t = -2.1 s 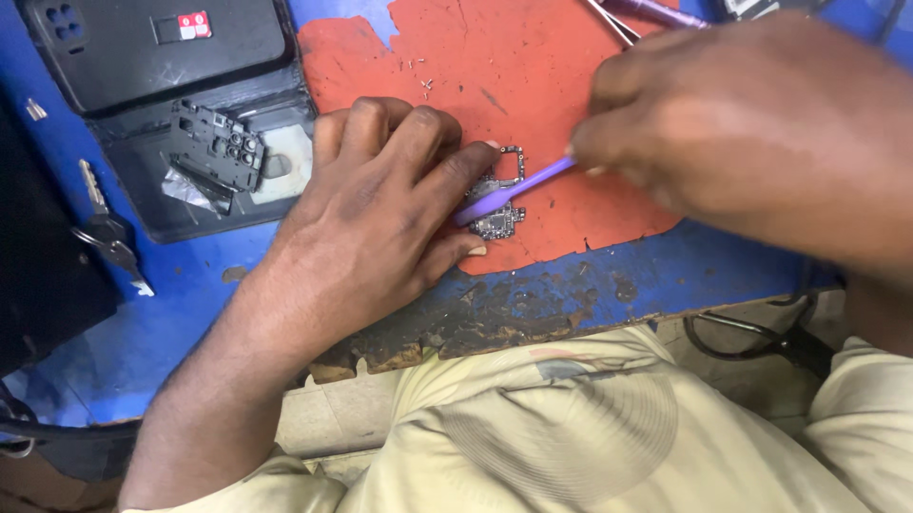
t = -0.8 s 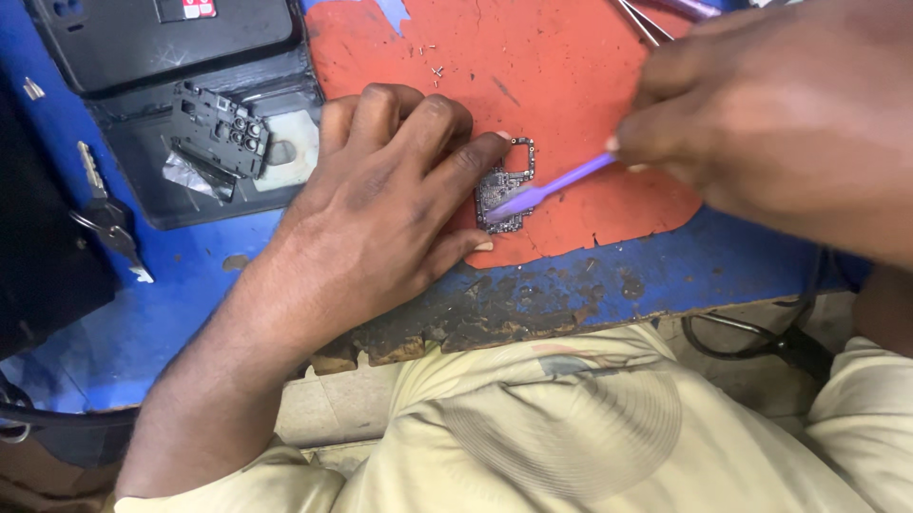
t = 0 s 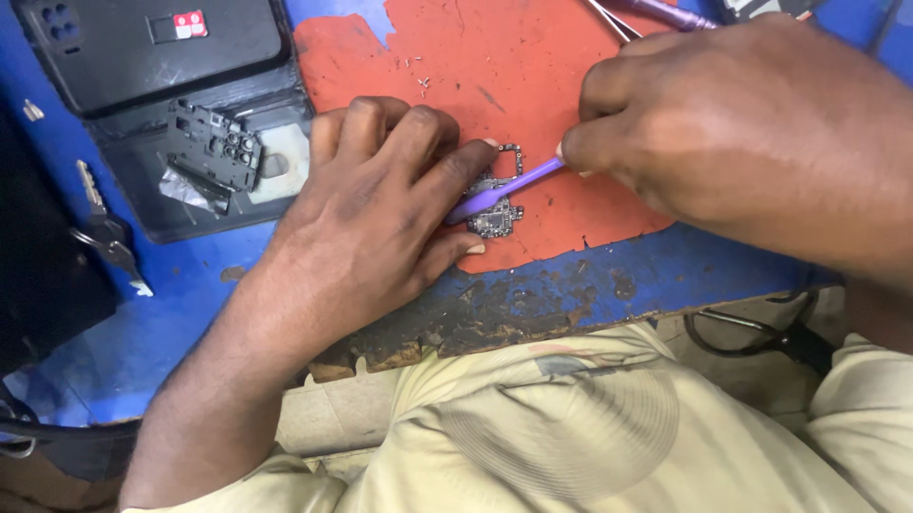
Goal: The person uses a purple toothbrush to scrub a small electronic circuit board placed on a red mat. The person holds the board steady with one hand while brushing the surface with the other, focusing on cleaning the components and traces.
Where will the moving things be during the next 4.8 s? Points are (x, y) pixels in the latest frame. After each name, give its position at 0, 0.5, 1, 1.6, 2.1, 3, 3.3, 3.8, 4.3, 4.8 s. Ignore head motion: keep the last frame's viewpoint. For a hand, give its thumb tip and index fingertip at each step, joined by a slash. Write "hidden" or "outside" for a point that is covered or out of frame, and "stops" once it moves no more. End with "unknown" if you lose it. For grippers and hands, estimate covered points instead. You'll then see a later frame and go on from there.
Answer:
purple toothbrush: (518, 184) (553, 173) (523, 166) (546, 168) (523, 172) (539, 169) (527, 175) (545, 171) (539, 168) (529, 176)
right hand: (654, 186)/(595, 154) (654, 163)/(622, 141) (627, 175)/(594, 150) (647, 156)/(615, 134) (649, 182)/(600, 153) (639, 171)/(626, 157) (644, 186)/(592, 151) (649, 166)/(626, 146) (646, 167)/(616, 148) (665, 184)/(611, 157)

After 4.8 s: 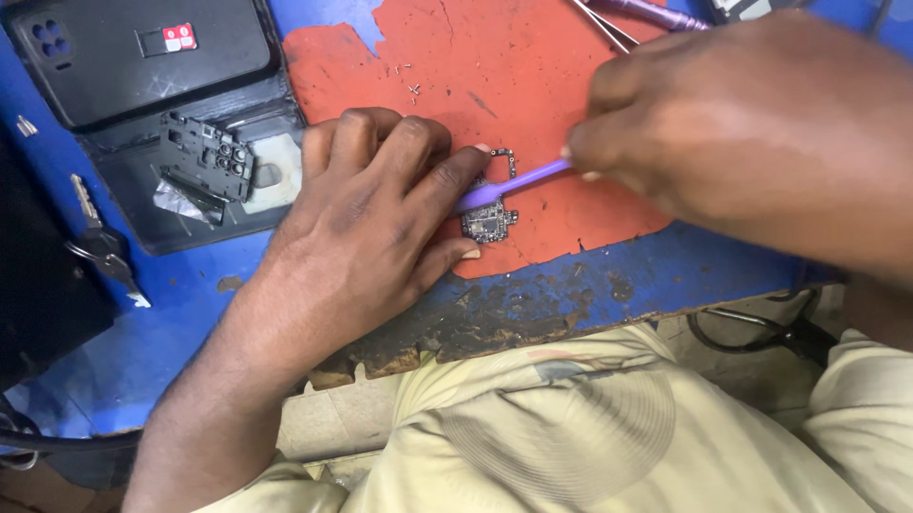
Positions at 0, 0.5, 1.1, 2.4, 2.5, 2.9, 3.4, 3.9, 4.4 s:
purple toothbrush: (524, 180) (543, 174) (519, 179) (539, 172) (516, 179) (515, 180) (549, 173) (520, 179) (527, 186)
right hand: (660, 185)/(604, 159) (652, 172)/(627, 151) (638, 190)/(583, 156) (650, 168)/(626, 151) (636, 191)/(577, 157) (632, 191)/(569, 155) (646, 159)/(623, 143) (636, 178)/(611, 155) (658, 181)/(606, 157)

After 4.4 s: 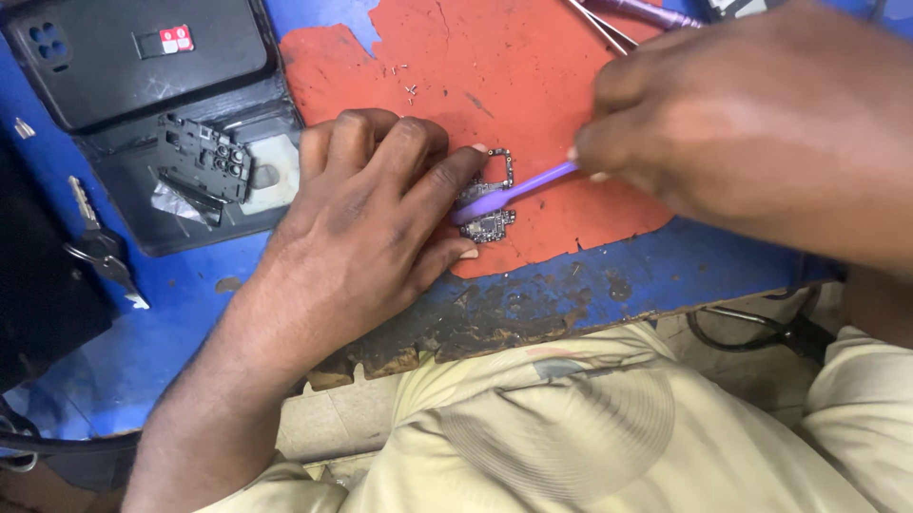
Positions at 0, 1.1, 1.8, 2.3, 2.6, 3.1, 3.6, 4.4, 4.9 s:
purple toothbrush: (525, 187) (542, 189) (538, 188) (520, 185) (536, 175) (527, 171) (516, 182) (539, 173) (528, 177)
right hand: (656, 181)/(604, 158) (681, 175)/(625, 156) (655, 175)/(621, 159) (658, 187)/(598, 153) (642, 165)/(619, 148) (635, 157)/(607, 142) (653, 188)/(594, 155) (642, 158)/(621, 142) (644, 168)/(615, 150)

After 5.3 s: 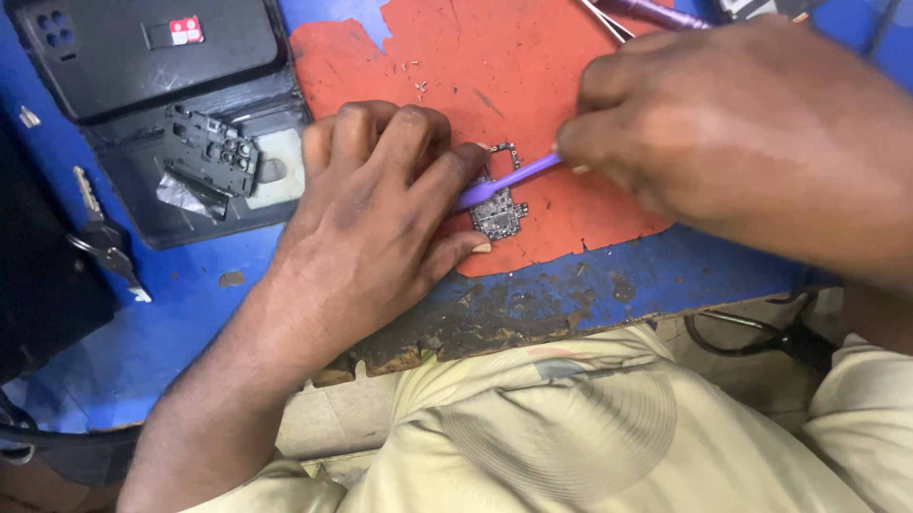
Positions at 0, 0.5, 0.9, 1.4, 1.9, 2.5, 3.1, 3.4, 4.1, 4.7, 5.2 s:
purple toothbrush: (516, 177) (539, 175) (553, 175) (513, 196) (544, 183) (524, 195) (518, 197) (531, 184) (519, 173) (534, 168) (534, 173)
right hand: (646, 189)/(597, 153) (644, 164)/(625, 147) (647, 158)/(632, 139) (636, 194)/(580, 165) (652, 171)/(622, 149) (665, 188)/(608, 158) (654, 186)/(599, 159) (639, 166)/(610, 147) (643, 184)/(594, 154) (654, 168)/(618, 147) (659, 168)/(613, 146)

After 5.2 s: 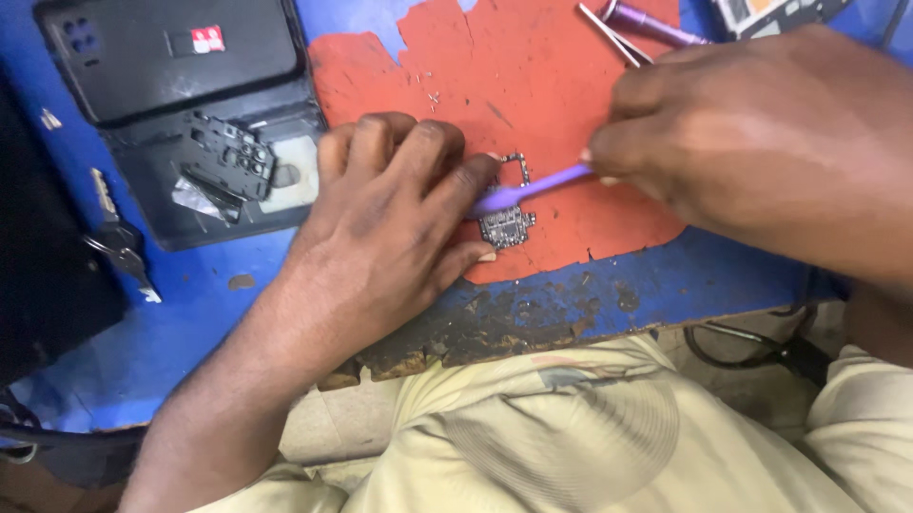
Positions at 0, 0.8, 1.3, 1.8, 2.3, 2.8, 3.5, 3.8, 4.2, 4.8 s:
purple toothbrush: (539, 187) (563, 190) (541, 203) (790, 281) (806, 307) (690, 223) (503, 200) (509, 195) (520, 190) (515, 195)
left hand: (478, 259)/(489, 164) (484, 261)/(490, 171) (473, 249)/(494, 172) (706, 261)/(760, 249) (743, 277)/(785, 272) (618, 224)/(646, 197) (433, 249)/(475, 158) (434, 260)/(475, 160) (440, 247)/(480, 159) (432, 274)/(480, 163)
right hand: (660, 184)/(616, 163) (657, 180)/(638, 155) (642, 197)/(614, 178) (817, 303)/(825, 308) (844, 286)/(845, 302) (763, 236)/(768, 225) (639, 194)/(583, 168) (639, 180)/(590, 160) (650, 180)/(604, 166) (646, 181)/(597, 164)

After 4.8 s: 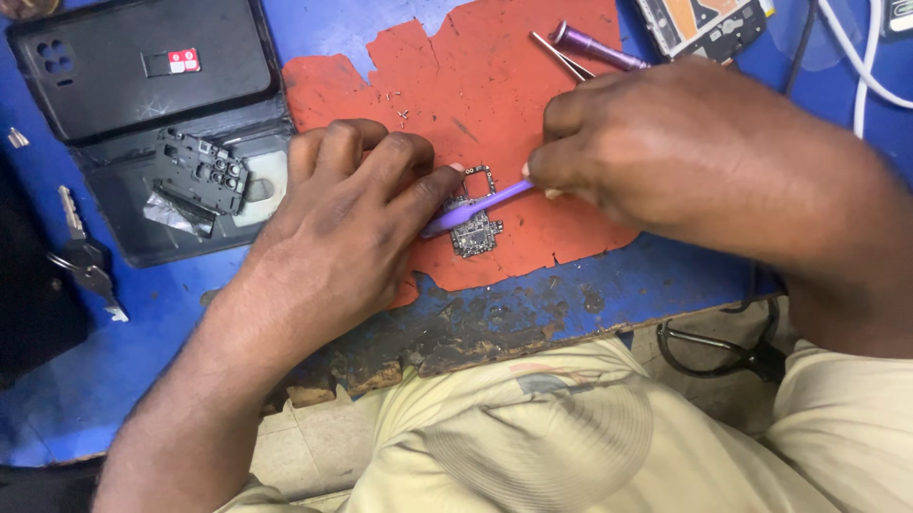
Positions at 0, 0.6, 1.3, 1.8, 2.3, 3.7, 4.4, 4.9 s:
purple toothbrush: (488, 202) (495, 200) (492, 203) (522, 193) (488, 206) (491, 204) (494, 204) (514, 198)

